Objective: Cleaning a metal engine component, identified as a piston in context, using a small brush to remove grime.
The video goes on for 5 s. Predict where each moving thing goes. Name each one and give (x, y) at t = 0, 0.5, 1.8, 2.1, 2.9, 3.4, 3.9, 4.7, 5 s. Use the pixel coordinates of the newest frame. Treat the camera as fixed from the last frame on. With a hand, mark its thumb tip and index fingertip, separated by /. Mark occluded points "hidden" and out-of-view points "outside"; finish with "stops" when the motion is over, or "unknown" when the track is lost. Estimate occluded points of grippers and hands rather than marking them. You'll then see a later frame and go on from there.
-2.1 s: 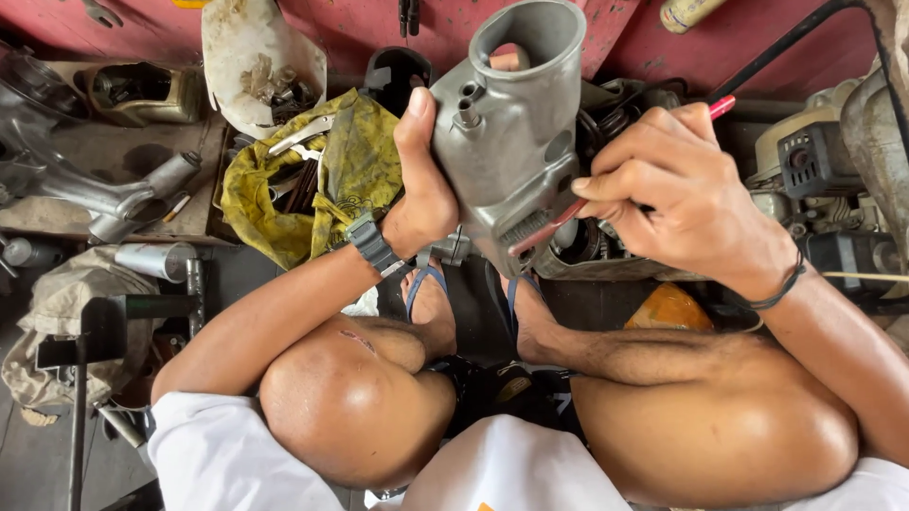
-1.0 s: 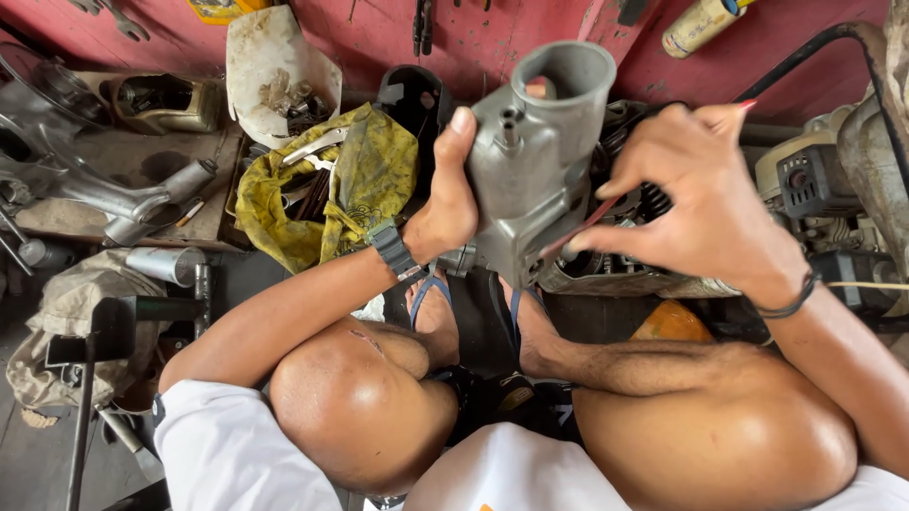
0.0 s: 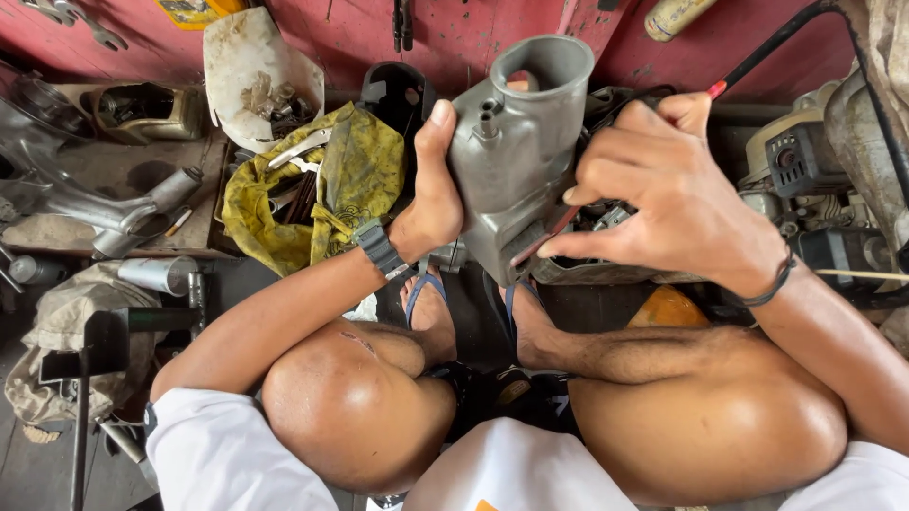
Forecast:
small red-handled brush: (567, 217) (585, 200) (565, 213) (569, 209) (568, 215) (601, 185) (582, 203) (578, 218) (595, 209)
left hand: (441, 107)/(516, 92) (432, 106)/(504, 90) (434, 104)/(499, 114) (427, 100)/(490, 108) (431, 103)/(497, 112) (421, 96)/(494, 96) (430, 101)/(502, 102) (439, 108)/(517, 104) (438, 106)/(510, 105)
right hand: (544, 251)/(588, 210) (558, 232)/(597, 192) (544, 246)/(574, 206) (545, 241)/(578, 199) (545, 249)/(578, 205) (572, 209)/(621, 174) (554, 236)/(591, 191) (553, 254)/(592, 208) (564, 244)/(609, 200)

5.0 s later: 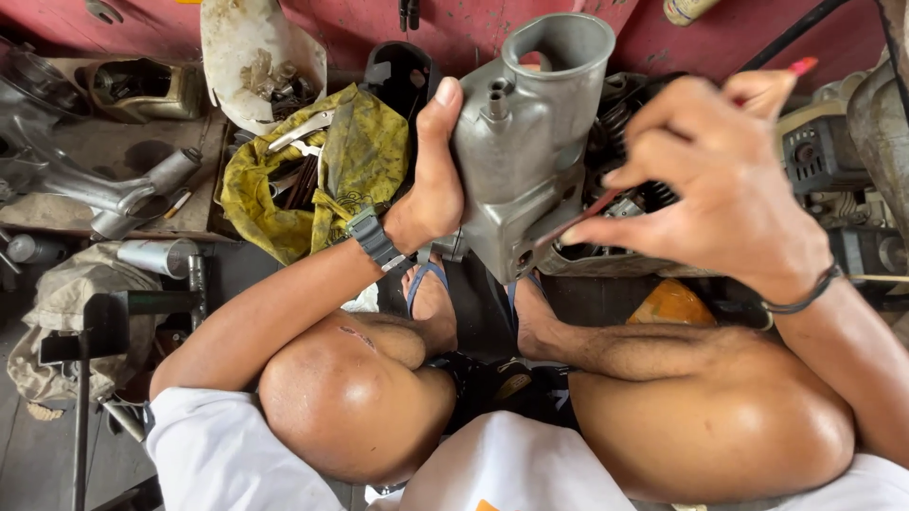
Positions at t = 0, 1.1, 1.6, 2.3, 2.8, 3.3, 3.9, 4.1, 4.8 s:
grey metal engine housing with round pipe opening: (525, 145) (519, 132) (523, 136) (510, 123) (517, 131) (528, 140) (522, 139) (514, 126) (522, 138)
small red-handled brush: (604, 200) (617, 165) (576, 202) (598, 171) (574, 199) (561, 216) (555, 216) (598, 176) (564, 214)
left hand: (442, 87)/(517, 88) (427, 79)/(506, 72) (438, 80)/(515, 91) (419, 72)/(489, 71) (429, 77)/(504, 77) (446, 78)/(520, 96) (441, 76)/(508, 98) (430, 72)/(503, 75) (437, 82)/(511, 89)
right hand: (570, 236)/(619, 191) (580, 202)/(640, 157) (546, 243)/(587, 189) (562, 207)/(616, 163) (542, 243)/(585, 187) (531, 256)/(581, 207) (525, 253)/(571, 205) (555, 218)/(617, 170) (536, 254)/(573, 202)

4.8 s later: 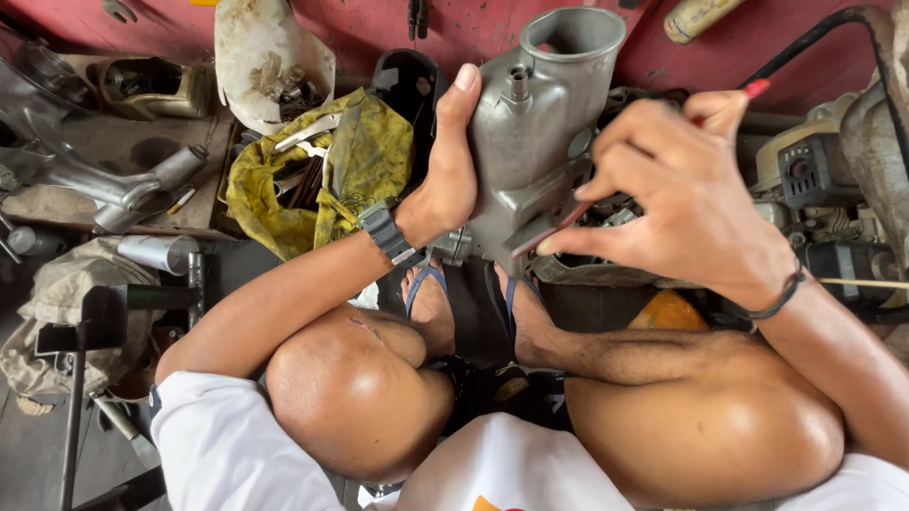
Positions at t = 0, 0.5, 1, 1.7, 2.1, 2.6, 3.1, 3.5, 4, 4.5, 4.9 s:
grey metal engine housing with round pipe opening: (540, 136) (536, 122) (540, 127) (536, 127) (538, 130) (544, 125) (552, 124) (546, 125) (559, 128) (557, 133) (552, 127)
small red-handled brush: (578, 212) (614, 176) (602, 187) (621, 172) (589, 197) (631, 163) (629, 162) (644, 150) (617, 171) (610, 188) (599, 194)
left hand: (461, 77)/(530, 89) (452, 67)/(524, 74) (458, 70)/(532, 71) (455, 71)/(524, 77) (461, 75)/(534, 79) (467, 74)/(536, 75) (487, 91)/(551, 50) (487, 90)/(547, 53) (506, 108)/(563, 63) (510, 114)/(565, 66) (495, 109)/(553, 54)
right hand: (548, 250)/(588, 200) (570, 211)/(631, 167) (561, 224)/(616, 179) (577, 210)/(639, 168) (553, 242)/(605, 192) (586, 201)/(650, 157) (585, 205)/(641, 157) (600, 186)/(664, 146) (582, 212)/(633, 170) (571, 228)/(627, 182) (564, 232)/(617, 186)

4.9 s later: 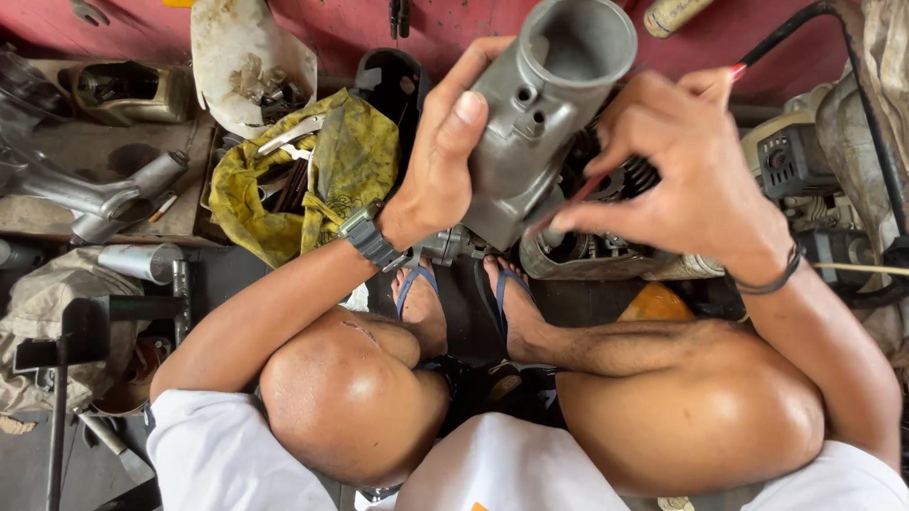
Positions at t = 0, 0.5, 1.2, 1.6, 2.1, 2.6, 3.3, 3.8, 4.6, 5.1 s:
grey metal engine housing with round pipe opening: (537, 125) (525, 127) (518, 118) (518, 114) (521, 120) (526, 125) (524, 121) (532, 122) stops
small red-handled brush: (587, 190) (574, 200) (597, 178) (622, 161) (607, 175) (584, 194) (618, 160) (588, 189) (617, 156) (608, 154)
left hand: (478, 108)/(536, 50) (447, 89)/(526, 53) (447, 70)/(522, 57) (432, 60)/(510, 60) (436, 70)/(525, 58) (447, 77)/(531, 50) (439, 66)/(519, 51) (451, 74)/(525, 51) (462, 97)/(532, 39) (468, 91)/(532, 43)
right hand: (552, 230)/(603, 182) (542, 239)/(593, 192) (558, 213)/(614, 168) (573, 200)/(642, 153) (564, 211)/(623, 163) (545, 236)/(599, 182) (571, 205)/(635, 154) (554, 226)/(603, 179) (573, 196)/(637, 154) (567, 201)/(615, 151)

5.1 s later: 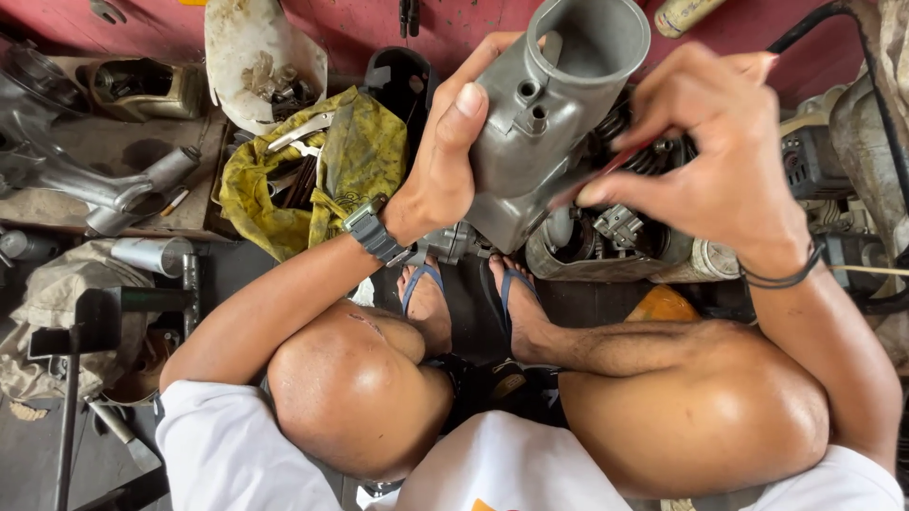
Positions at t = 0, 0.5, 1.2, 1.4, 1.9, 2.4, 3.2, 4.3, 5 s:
grey metal engine housing with round pipe opening: (545, 119) (564, 129) (565, 121) (568, 128) (566, 126) (563, 118) (566, 126) hidden (563, 117)
small red-handled brush: (619, 158) (596, 189) (618, 161) (592, 190) (616, 173) (676, 130) (609, 179) (673, 96) (636, 151)
left hand: (482, 94)/(546, 47) (513, 130)/(567, 62) (520, 143)/(556, 51) (525, 153)/(557, 56) (526, 168)/(552, 46) stops
right hand: (577, 204)/(626, 155) (564, 223)/(617, 176) (580, 191)/(641, 152) (559, 222)/(587, 121) (568, 215)/(603, 108) (589, 166)/(658, 127) (571, 213)/(603, 136) (611, 142)/(667, 107) (588, 193)/(636, 155)

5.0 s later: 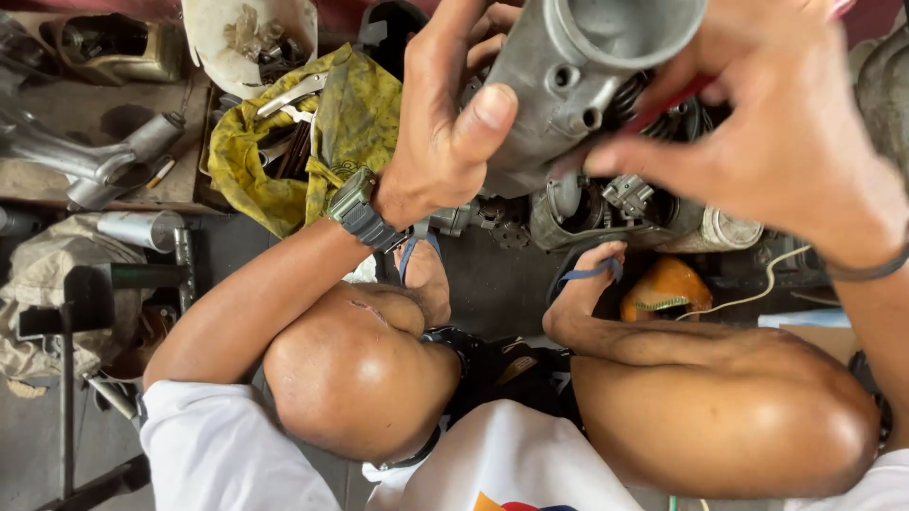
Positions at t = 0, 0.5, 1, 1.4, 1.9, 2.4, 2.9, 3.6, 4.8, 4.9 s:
grey metal engine housing with round pipe opening: (575, 74) (635, 67) (702, 60) (757, 79) (626, 110) (615, 138) (602, 142) (605, 142) (598, 139) (592, 127)
small red-handled brush: (656, 111) (673, 138) (738, 87) (815, 101) (661, 167) (573, 232) (632, 194) (632, 191) (619, 193) (625, 179)
right hand: (600, 162)/(656, 115) (707, 136)/(672, 80) (755, 111)/(702, 123) (807, 135)/(742, 138) (625, 210)/(665, 113) (606, 220)/(638, 128) (590, 230)/(639, 157) (585, 231)/(630, 144) (596, 222)/(627, 121) (603, 187)/(655, 102)

